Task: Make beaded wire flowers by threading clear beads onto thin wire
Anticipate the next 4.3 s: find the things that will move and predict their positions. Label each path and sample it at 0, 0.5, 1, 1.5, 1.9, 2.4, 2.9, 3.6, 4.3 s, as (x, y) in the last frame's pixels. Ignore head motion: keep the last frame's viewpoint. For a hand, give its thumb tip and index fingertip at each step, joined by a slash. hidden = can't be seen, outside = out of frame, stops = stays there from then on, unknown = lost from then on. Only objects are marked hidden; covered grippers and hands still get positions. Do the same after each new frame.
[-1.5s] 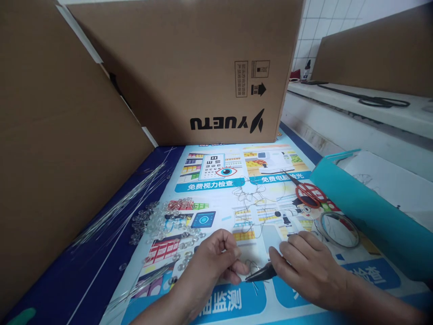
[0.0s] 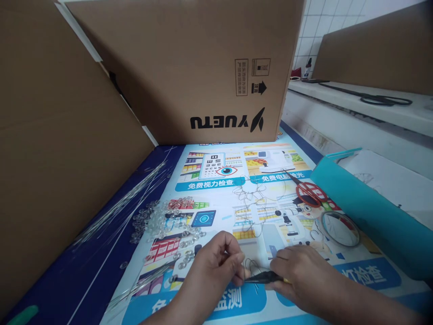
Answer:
needle-nose pliers with yellow handles: (268, 277) (268, 276) (266, 265) (268, 262) (261, 273) (259, 275) (259, 276) (260, 277) (262, 280)
U-shaped silver wire piece: (242, 265) (243, 266) (240, 255) (238, 251) (239, 251) (238, 254) (238, 255) (243, 258) (250, 263)
left hand: (248, 251)/(238, 258) (248, 254)/(240, 260) (244, 243)/(236, 248) (240, 244)/(236, 257) (241, 238)/(237, 251) (245, 242)/(241, 256) (246, 244)/(241, 258) (246, 246)/(241, 259) (244, 257)/(245, 262)
right hand: (270, 287)/(277, 277) (270, 286)/(279, 279) (269, 268)/(272, 262) (270, 265)/(272, 259) (273, 269)/(265, 257) (274, 270)/(263, 258) (275, 270)/(263, 259) (273, 270)/(265, 262) (264, 290)/(272, 277)

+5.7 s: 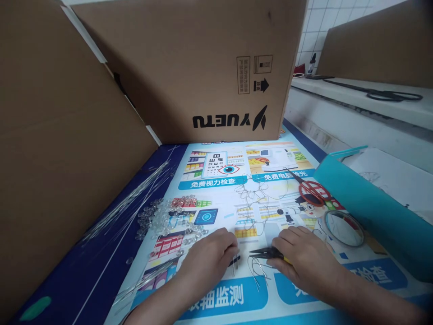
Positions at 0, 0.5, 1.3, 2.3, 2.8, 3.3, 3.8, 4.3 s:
needle-nose pliers with yellow handles: (271, 253) (285, 262) (287, 265) (278, 258) (278, 265) (277, 269) (277, 271) (273, 276)
U-shaped silver wire piece: (256, 265) (256, 265) (254, 265) (249, 259) (252, 261) stops
left hand: (234, 246)/(236, 254) (239, 254)/(242, 258) (249, 260)/(250, 267) (247, 246)/(245, 261) (251, 250)/(246, 266) (254, 253)/(246, 268) (256, 256)/(246, 274) (252, 251)/(250, 264)
right hand: (273, 258)/(277, 252) (290, 268)/(297, 260) (300, 268)/(302, 268) (286, 256)/(285, 250) (293, 255)/(284, 251) (295, 259)/(284, 253) (293, 262)/(284, 255) (289, 266)/(281, 259)

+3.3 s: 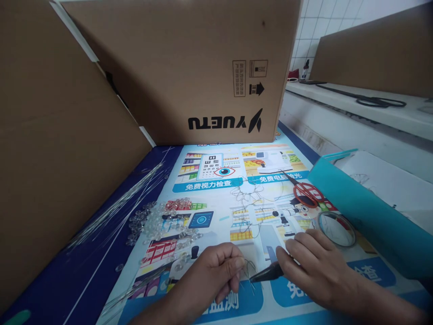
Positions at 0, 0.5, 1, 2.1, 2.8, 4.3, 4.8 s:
needle-nose pliers with yellow handles: (272, 272) (272, 273) (268, 278) (266, 277) (264, 285) (260, 291) (260, 292)
left hand: (249, 256)/(241, 271) (251, 259)/(241, 277) (247, 254)/(245, 267) (245, 268)/(250, 276) (242, 252)/(238, 271) (248, 259)/(243, 281) (245, 264)/(243, 282)
right hand: (289, 261)/(279, 255) (288, 264)/(279, 257) (284, 268)/(276, 261) (270, 283)/(276, 273) (282, 274)/(270, 266) (277, 277)/(268, 273) (271, 284)/(276, 288)

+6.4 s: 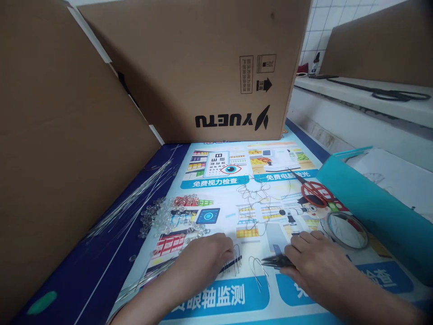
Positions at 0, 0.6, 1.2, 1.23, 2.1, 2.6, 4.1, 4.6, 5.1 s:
needle-nose pliers with yellow handles: (279, 261) (280, 261) (280, 262) (280, 262) (281, 258) (277, 257) (277, 270) (277, 274) (272, 278)
left hand: (232, 249)/(231, 260) (245, 256)/(247, 264) (252, 260)/(253, 266) (252, 261)/(252, 266) (250, 257)/(254, 260) (253, 248)/(252, 263) (252, 247)/(244, 262) (253, 250)/(246, 265) (251, 253)/(250, 269)
right hand: (285, 266)/(289, 259) (285, 268)/(288, 260) (286, 270)/(290, 262) (286, 270)/(290, 263) (282, 264)/(290, 261) (278, 264)/(285, 261) (293, 261)/(285, 256) (290, 264)/(284, 259) (278, 275)/(285, 270)

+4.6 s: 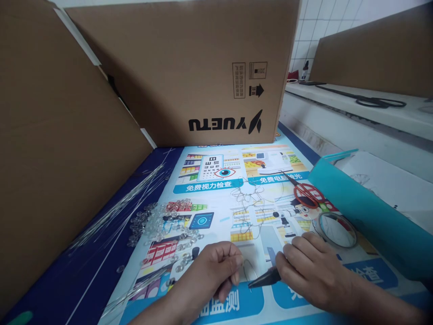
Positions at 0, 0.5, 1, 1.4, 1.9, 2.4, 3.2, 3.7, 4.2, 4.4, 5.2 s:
needle-nose pliers with yellow handles: (271, 276) (266, 280) (266, 280) (265, 275) (261, 286) (260, 287) (259, 286) (263, 287) (268, 269) (279, 269) (280, 276)
U-shaped silver wire piece: (247, 263) (249, 264) (251, 266) (241, 262) (245, 263) (246, 263) (246, 263) (250, 267) (231, 256) (232, 263) hidden
left hand: (247, 253)/(240, 269) (244, 256)/(244, 273) (248, 269)/(246, 287) (240, 256)/(238, 270) (245, 251)/(240, 267) (245, 254)/(242, 270) (241, 256)/(241, 271) (245, 277)/(248, 287) (229, 244)/(229, 254) (232, 252)/(233, 263) (245, 264)/(246, 271)
right hand: (283, 266)/(277, 261) (272, 277)/(279, 272) (268, 285)/(278, 276) (269, 273)/(273, 265) (280, 278)/(269, 268) (277, 276)/(268, 269) (267, 286)/(272, 279) (266, 296)/(277, 285) (272, 278)/(276, 269) (283, 276)/(288, 270) (283, 281)/(294, 282)

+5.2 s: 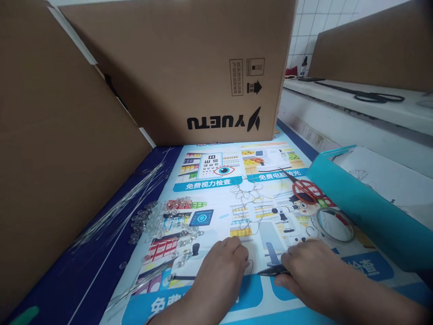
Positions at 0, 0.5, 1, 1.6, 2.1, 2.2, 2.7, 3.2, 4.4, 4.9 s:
needle-nose pliers with yellow handles: (278, 270) (277, 264) (277, 262) (268, 251) (267, 252) (267, 253) (267, 252) (260, 260) (259, 265) (259, 264)
U-shaped silver wire piece: (249, 265) (248, 265) (245, 263) (236, 249) (234, 246) (233, 246) (235, 248) (234, 252) stops
left hand: (244, 258)/(245, 265) (240, 261)/(244, 266) (237, 263)/(241, 267) (238, 243)/(244, 236) (235, 236)/(241, 231) (235, 236)/(241, 231) (236, 235)/(234, 247) (236, 236)/(240, 243) (239, 236)/(242, 254) (239, 236)/(242, 253)
right hand: (281, 274)/(292, 275) (277, 268)/(294, 264) (278, 266)/(291, 263) (271, 258)/(275, 251) (268, 258)/(269, 247) (268, 259)/(269, 248) (267, 255)/(268, 244) (273, 252)/(262, 243) (269, 258)/(262, 248) (271, 256)/(265, 250)

